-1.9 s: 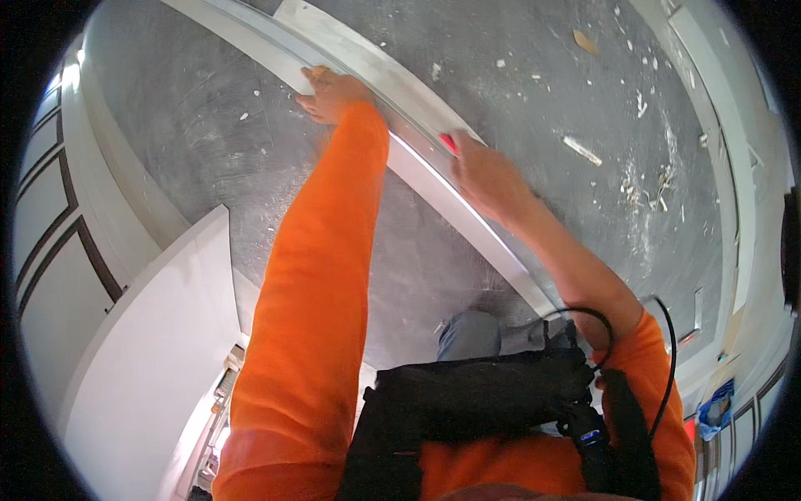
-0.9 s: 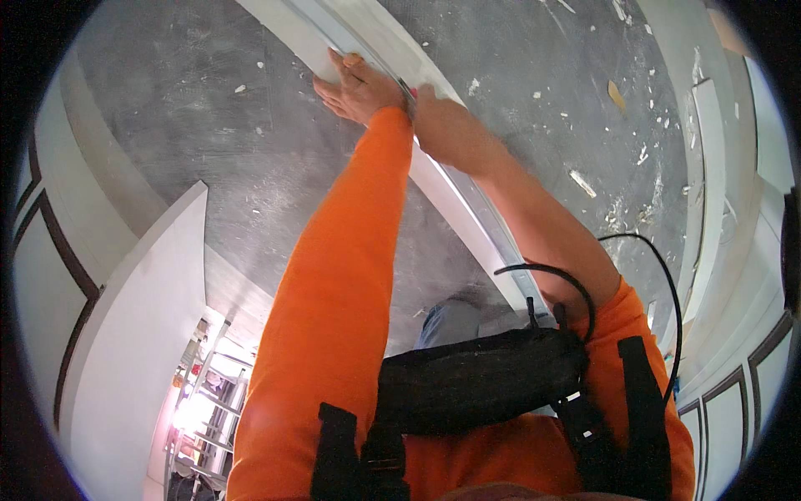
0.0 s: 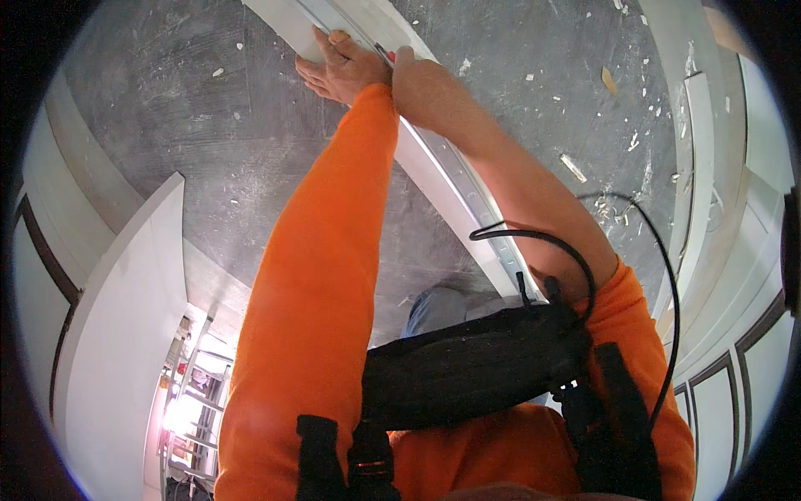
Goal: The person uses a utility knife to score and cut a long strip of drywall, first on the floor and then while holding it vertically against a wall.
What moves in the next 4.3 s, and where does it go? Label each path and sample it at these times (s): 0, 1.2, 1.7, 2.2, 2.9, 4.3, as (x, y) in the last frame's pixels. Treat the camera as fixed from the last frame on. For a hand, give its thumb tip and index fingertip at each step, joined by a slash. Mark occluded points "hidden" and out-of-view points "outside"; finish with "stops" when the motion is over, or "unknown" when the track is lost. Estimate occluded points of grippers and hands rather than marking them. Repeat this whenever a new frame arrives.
red utility knife: (389, 56) (445, 139) (462, 155) (448, 138) (495, 221) (492, 216)
right hand: (400, 78)/(408, 66) (452, 154)/(458, 139) (467, 170)/(473, 152) (465, 169)/(469, 151) (499, 238)/(506, 222) (504, 246)/(506, 231)

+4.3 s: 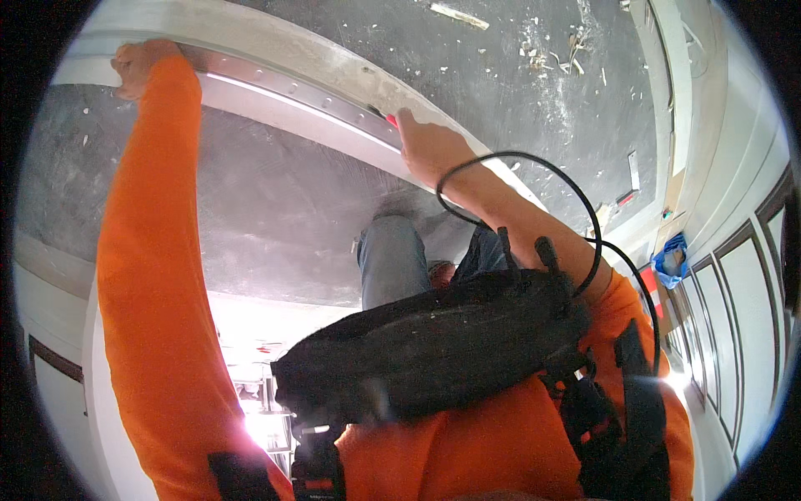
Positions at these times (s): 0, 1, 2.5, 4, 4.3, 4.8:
red utility knife: (390, 119) (460, 168) (455, 168) (463, 170) (439, 157) (429, 152)
long metal straightedge: (257, 75) (258, 92) (253, 90) (327, 106) (332, 111) (339, 119)
left hand: (128, 52)/(135, 66) (143, 63)/(129, 77) (142, 56)/(129, 63) (306, 72)/(257, 100) unknown
right hand: (420, 147)/(418, 129) (467, 182)/(470, 171) (446, 176)/(456, 166) (474, 179)/(475, 170) (459, 176)/(458, 161) (444, 168)/(442, 154)

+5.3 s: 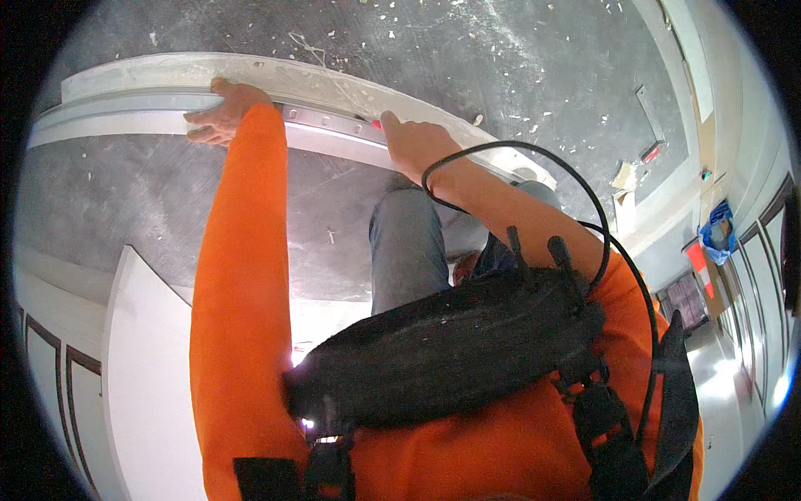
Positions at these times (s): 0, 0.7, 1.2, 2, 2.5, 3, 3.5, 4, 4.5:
red utility knife: (377, 124) (463, 155) (453, 150) (450, 152) (481, 163) (495, 168) (470, 161) (474, 164) (486, 172)
long metal straightedge: (275, 111) (281, 115) (336, 123) (341, 126) (358, 132) (371, 136) (375, 140) (378, 140) (384, 141)
left hand: (214, 83)/(187, 122) (214, 83)/(189, 124) (340, 95)/(289, 124) (341, 102)/(293, 127) (334, 101)/(290, 124) (333, 105)/(290, 127) (328, 109)/(285, 133) stops
right hand: (400, 139)/(399, 125) (472, 169)/(475, 153) (464, 162)/(466, 152) (469, 165)/(466, 151) (496, 175)/(494, 164) (507, 181)/(503, 169) (485, 175)/(483, 164) (492, 177)/(488, 165) (504, 188)/(498, 175)

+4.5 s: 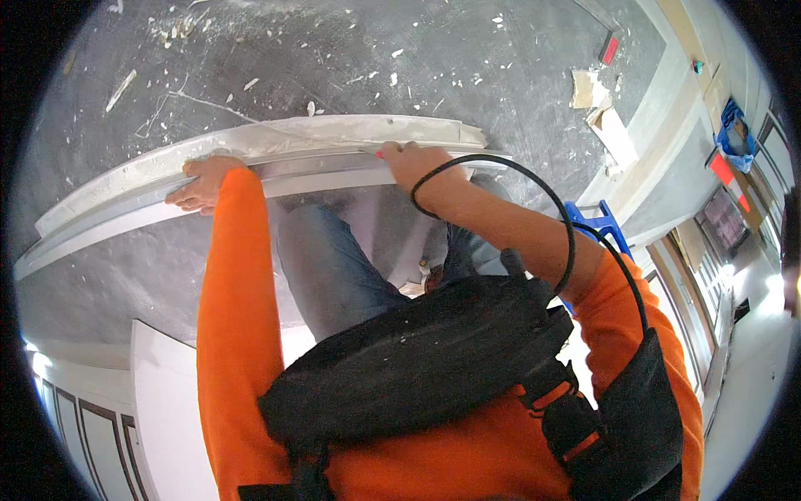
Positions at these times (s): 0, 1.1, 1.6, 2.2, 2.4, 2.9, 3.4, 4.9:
red utility knife: (379, 154) (539, 169) (338, 152) (391, 151) (485, 156) (369, 157) (464, 155) (484, 153)
right hand: (407, 163)/(398, 151) (543, 171)/(540, 164) (357, 159)/(355, 150) (420, 163)/(406, 149) (493, 163)/(493, 160) (388, 163)/(382, 154) (472, 166)/(463, 156) (491, 162)/(491, 155)

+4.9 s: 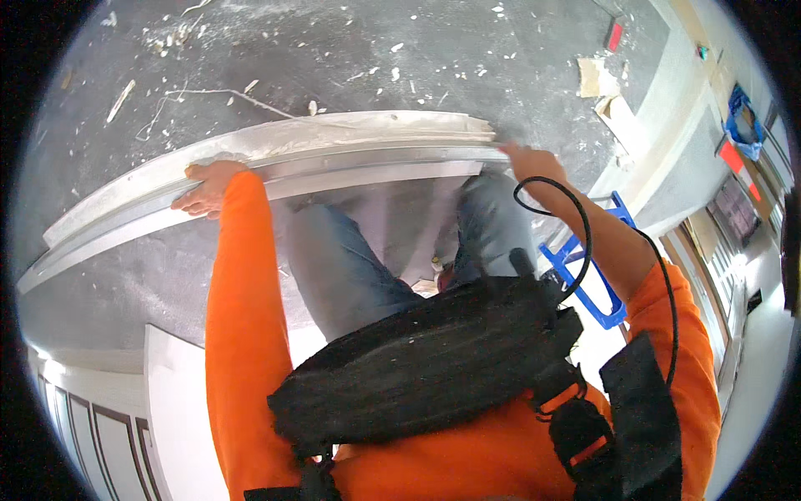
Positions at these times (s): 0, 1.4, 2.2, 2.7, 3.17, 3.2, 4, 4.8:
red utility knife: (503, 148) (446, 165) (307, 151) (475, 146) (503, 147) (481, 143) (564, 163) (227, 147)
long metal straightedge: (268, 170) (278, 159) (234, 173) (269, 167) (270, 170) (271, 164) (282, 154) (205, 174)
left hand: (186, 173)/(176, 212) (199, 154)/(185, 196) (195, 164)/(185, 195) (192, 169)/(183, 201) (190, 171)/(182, 203) (191, 168)/(182, 200) (194, 157)/(183, 191) (200, 177)/(187, 192)
right hand: (510, 157)/(510, 151) (441, 147)/(436, 158) (322, 156)/(326, 148) (491, 156)/(489, 149) (515, 156)/(512, 150) (491, 150)/(488, 143) (569, 173)/(560, 158) (248, 152)/(243, 136)

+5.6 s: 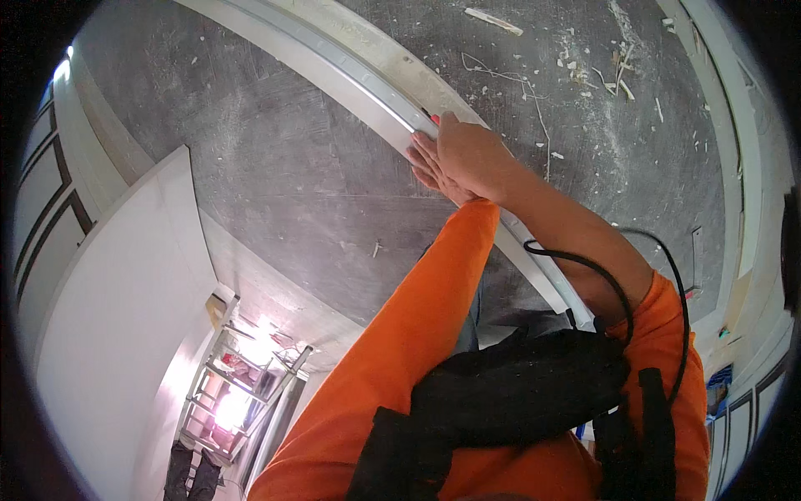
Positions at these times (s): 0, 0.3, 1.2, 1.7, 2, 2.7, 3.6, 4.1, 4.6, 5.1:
red utility knife: (434, 119) (368, 58) (485, 169) (542, 244) (531, 235) (563, 282) (574, 257) (564, 256) (629, 229) (548, 227)
long metal straightedge: hidden hidden (448, 154) (451, 156) (458, 165) (468, 183) (480, 189) (479, 179) (449, 182) (440, 184)
right hand: (428, 142)/(427, 126) (382, 85)/(389, 68) (500, 197)/(499, 175) (550, 269)/(553, 253) (540, 256)/(542, 242) (568, 299)/(570, 287) (574, 266)/(586, 258) (566, 265)/(573, 259) (616, 237)/(629, 232) (558, 234)/(563, 227)

